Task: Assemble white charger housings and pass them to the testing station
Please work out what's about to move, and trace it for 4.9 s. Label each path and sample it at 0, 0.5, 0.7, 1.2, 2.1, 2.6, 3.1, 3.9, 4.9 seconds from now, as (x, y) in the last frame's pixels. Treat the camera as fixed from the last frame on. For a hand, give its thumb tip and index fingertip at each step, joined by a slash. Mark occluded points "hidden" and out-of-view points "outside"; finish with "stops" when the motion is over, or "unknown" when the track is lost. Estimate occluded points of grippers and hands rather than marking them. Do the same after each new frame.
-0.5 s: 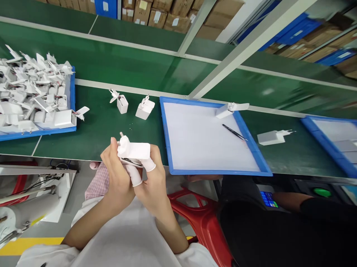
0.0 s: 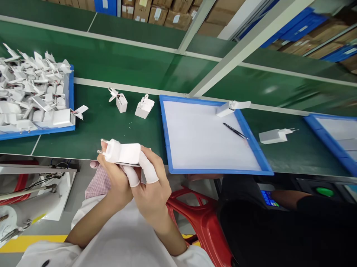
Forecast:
white charger with plug cap: (122, 154) (129, 150) (131, 148) (133, 148) (124, 147) (124, 147) (125, 149) (125, 149) (123, 148)
right hand: (132, 163)/(134, 152) (131, 160)/(143, 140) (132, 151)/(132, 150) (131, 155)/(131, 145) (127, 142)/(127, 138) (127, 143)/(129, 141) (127, 144)/(130, 143) (126, 147)/(128, 145) (125, 148)/(127, 147)

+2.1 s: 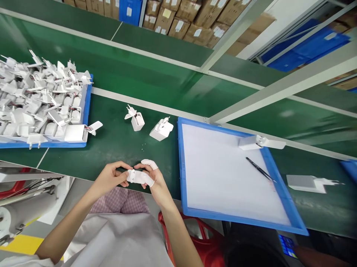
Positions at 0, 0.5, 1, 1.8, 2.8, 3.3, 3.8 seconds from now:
white charger with plug cap: (136, 177) (136, 175) (137, 178) (137, 181) (132, 179) (143, 187) outside
left hand: (132, 172)/(132, 171) (134, 171)/(136, 171) (135, 174)/(136, 173) (136, 177)/(134, 174) (130, 190)/(129, 169) (136, 197)/(138, 174) outside/(142, 242)
right hand: (140, 172)/(140, 165) (140, 173)/(142, 168) (140, 174)/(142, 171) (138, 178)/(140, 174) (137, 178)/(140, 177) (145, 186)/(146, 181) (140, 246)/(151, 242)

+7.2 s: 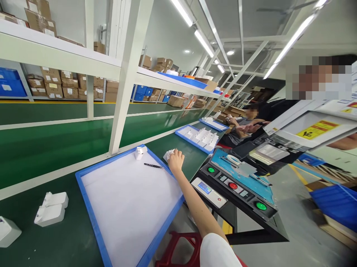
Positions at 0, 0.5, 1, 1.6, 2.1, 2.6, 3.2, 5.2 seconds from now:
white charger with plug cap: (50, 215) (50, 215) (50, 215) (24, 253) outside outside outside outside
right hand: (171, 158)/(171, 157) (170, 169)/(166, 166) (55, 235)/(53, 206) outside/(13, 256) unknown

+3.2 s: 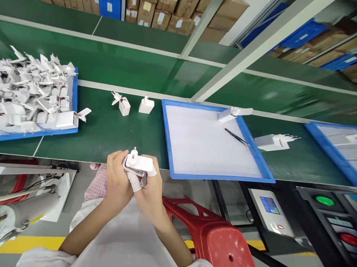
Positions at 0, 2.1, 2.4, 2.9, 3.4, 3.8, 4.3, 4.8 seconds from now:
white charger with plug cap: (138, 165) (133, 154) (130, 154) (129, 153) (129, 155) (130, 155) (130, 155) (129, 152)
right hand: (132, 170)/(134, 160) (130, 161)/(138, 140) (130, 156)/(130, 150) (130, 155)/(127, 146) (133, 149)/(134, 147) (132, 147)/(136, 146) (134, 150)/(136, 147) (131, 150)/(135, 148)

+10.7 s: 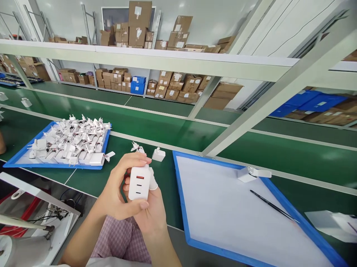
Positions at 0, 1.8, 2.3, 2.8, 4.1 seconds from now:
white charger with plug cap: (139, 183) (328, 209) (346, 223) (339, 228) (339, 228)
white charger with plug cap: (158, 155) (158, 155) (158, 155) (158, 155) (148, 207)
right hand: (138, 169)/(137, 173) (318, 199)/(329, 205) (338, 220)/(342, 220) (201, 170)/(198, 162) (146, 220)/(154, 205)

